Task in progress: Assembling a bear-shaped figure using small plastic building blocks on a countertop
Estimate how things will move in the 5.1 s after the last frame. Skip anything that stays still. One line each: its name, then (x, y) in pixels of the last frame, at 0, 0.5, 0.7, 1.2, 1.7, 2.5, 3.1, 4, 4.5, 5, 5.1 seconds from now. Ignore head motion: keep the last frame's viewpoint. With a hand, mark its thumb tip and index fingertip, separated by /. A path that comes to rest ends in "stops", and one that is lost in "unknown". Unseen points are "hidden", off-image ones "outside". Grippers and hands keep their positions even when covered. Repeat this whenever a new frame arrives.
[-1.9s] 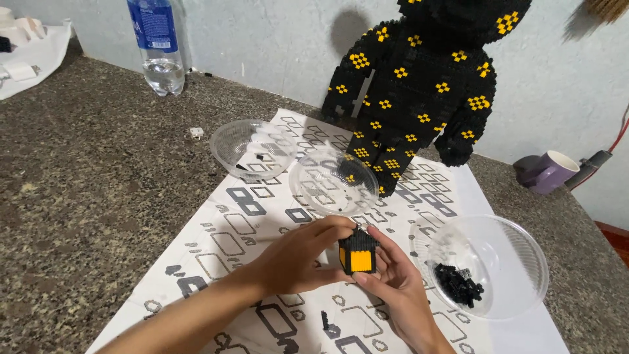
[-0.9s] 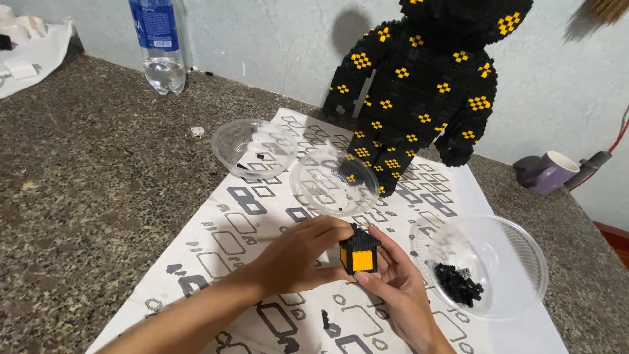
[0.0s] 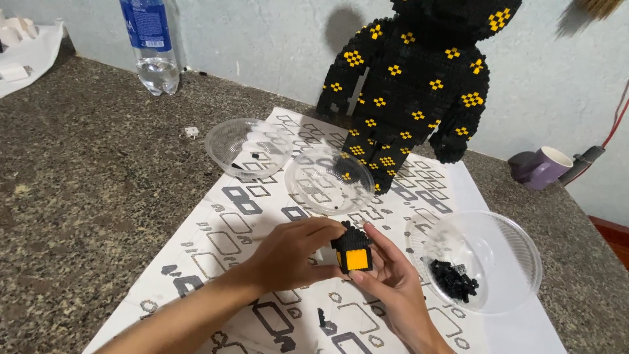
yellow and black block box: (355, 258) (353, 257) (353, 258) (351, 260) (348, 262) (344, 266) (348, 266) (344, 265) (351, 261) stops
black block frame piece: (353, 237) (353, 236) (350, 237) (345, 237) (343, 238) (343, 240) (342, 245) (327, 237) (346, 262) (333, 295) (331, 297)
left hand: (343, 270)/(342, 233) (342, 270)/(343, 231) (347, 277)/(351, 228) (343, 250)/(344, 234) (342, 252)/(340, 237) (343, 255)/(335, 244) (345, 266)/(339, 251) (327, 211)/(332, 233) (318, 212)/(317, 220) (294, 230)/(286, 237) (298, 233)/(295, 244)
right hand: (352, 275)/(365, 225) (351, 274)/(365, 225) (350, 276)/(367, 225) (348, 277)/(365, 226) (346, 276)/(358, 230) (345, 279)/(359, 230) (345, 281)/(365, 227) (342, 280)/(362, 229) (352, 266)/(358, 253) (331, 286)/(326, 268) (330, 286)/(323, 272)

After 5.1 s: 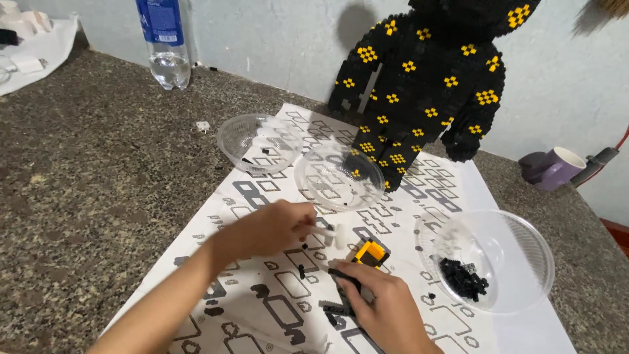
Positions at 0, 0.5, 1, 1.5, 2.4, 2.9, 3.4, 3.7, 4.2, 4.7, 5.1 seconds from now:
black block frame piece: (343, 293) (349, 302) (355, 290) (373, 262) (370, 262) (370, 260) (372, 262) (374, 254) (374, 258) (373, 260) (372, 255)
small white plastic hammer: (335, 235) (339, 245) (358, 244) (359, 238) hidden hidden hidden hidden hidden hidden hidden
left hand: (309, 229)/(306, 240) (326, 246)/(319, 257) (353, 259)/(345, 260) (355, 251)/(353, 243) (361, 259)/(364, 250) (371, 271)/(367, 251) (366, 270)/(365, 250) (367, 254)/(366, 248) (367, 255)/(362, 262) (363, 251)/(360, 251) (358, 247)/(362, 246)
right hand: (342, 282)/(335, 268) (349, 283)/(341, 272) (359, 277)/(359, 270) (361, 270)/(370, 247) (358, 272)/(370, 249) (371, 267)/(369, 245) (372, 270)/(371, 246) (369, 268)/(379, 244) (371, 270)/(374, 252) (369, 270)/(376, 242) (366, 278)/(375, 242)

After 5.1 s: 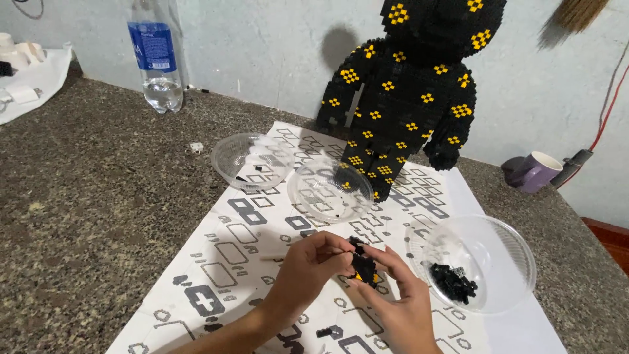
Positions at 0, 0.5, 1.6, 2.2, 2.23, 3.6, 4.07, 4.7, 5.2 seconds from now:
black block frame piece: (362, 262) (362, 260) (361, 261) (359, 263) (358, 264) (364, 286) (367, 291) (379, 263) (367, 272)
left hand: (349, 254)/(352, 253) (345, 257)/(347, 255) (346, 256)/(358, 243) (336, 265)/(354, 256) (338, 263)/(354, 254) (354, 264)/(367, 251) (354, 265)/(361, 258) (320, 243)/(327, 245) (354, 271)/(360, 259)
right hand: (358, 284)/(365, 249) (350, 281)/(359, 254) (353, 278)/(360, 248) (343, 281)/(354, 258) (344, 281)/(355, 255) (369, 266)/(353, 253) (370, 268)/(356, 256) (372, 277)/(381, 244) (361, 284)/(362, 256)

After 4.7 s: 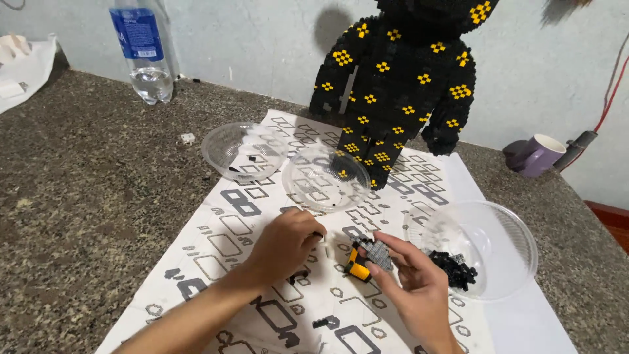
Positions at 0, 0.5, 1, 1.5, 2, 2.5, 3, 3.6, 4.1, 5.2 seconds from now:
black block frame piece: (376, 254) (364, 264) (367, 260) (389, 233) (379, 239) (360, 261) (362, 272) (363, 273) (363, 274) (358, 277)
left hand: (316, 234)/(324, 236) (349, 262)/(355, 250) (326, 242)/(323, 248) (304, 254)/(308, 253) (334, 245)/(328, 251) (346, 242)/(353, 240) (350, 256)/(354, 251) (348, 249)/(353, 245) (347, 250)/(352, 247) (343, 263)/(349, 249)
right hand: (369, 268)/(377, 234) (358, 276)/(357, 246) (364, 272)/(367, 245) (386, 248)/(398, 222) (376, 256)/(389, 225) (368, 258)/(365, 234) (373, 252)/(357, 238) (374, 251)/(357, 241) (373, 252)/(358, 242) (367, 262)/(359, 247)

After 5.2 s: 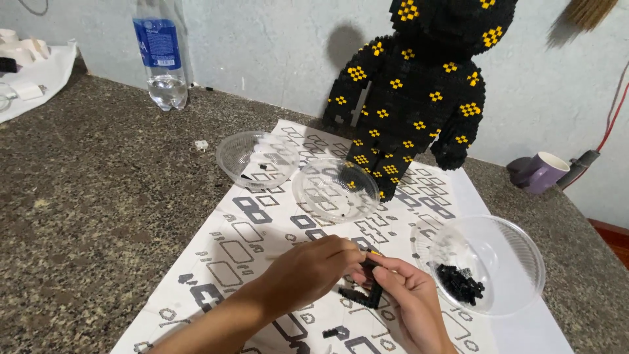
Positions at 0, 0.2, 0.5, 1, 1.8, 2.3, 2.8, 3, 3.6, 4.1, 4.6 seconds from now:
black block frame piece: (369, 286) (370, 287) (371, 268) (382, 248) (380, 277) (381, 278) (386, 266) (388, 266) (378, 250) (377, 245) (371, 254)
small white plastic hammer: hidden hidden (346, 244) (344, 226) (378, 244) (376, 251) (354, 218) (355, 235) (335, 252) (333, 241) hidden
left hand: (356, 272)/(362, 258) (361, 266)/(363, 258) (341, 244)/(334, 245) (333, 231)/(334, 226) (357, 251)/(372, 238) (358, 258)/(370, 246) (338, 227)/(348, 220) (344, 236)/(351, 234) (320, 249)/(329, 246) (317, 242)/(327, 238) (358, 268)/(355, 246)
right hand: (377, 272)/(369, 257) (380, 268)/(368, 255) (386, 259)/(375, 243) (395, 253)/(392, 228) (386, 247)/(363, 251) (386, 250)/(369, 252) (395, 247)/(379, 242) (394, 248)/(379, 241) (389, 261)/(387, 234) (383, 264)/(383, 233) (373, 268)/(374, 234)

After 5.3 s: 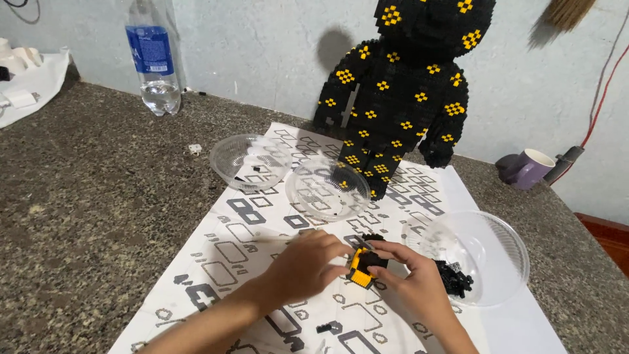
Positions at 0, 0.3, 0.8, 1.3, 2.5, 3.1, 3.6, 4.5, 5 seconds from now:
black block frame piece: (372, 255) (374, 259) (370, 269) (350, 255) (360, 250) (358, 253) stops
left hand: (349, 268)/(351, 254) (350, 273)/(355, 256) (326, 259)/(369, 241) (344, 273)/(343, 255) (349, 266)/(359, 253) (348, 265)/(356, 258) (344, 271)/(348, 256) (343, 275)/(353, 233) (344, 276)/(355, 239)
right hand: (370, 270)/(369, 243) (372, 274)/(371, 245) (371, 285)/(361, 253) (378, 271)/(378, 224) (364, 282)/(365, 230) (361, 280)/(364, 229) (357, 280)/(360, 236) (358, 284)/(366, 233) (359, 284)/(364, 236)

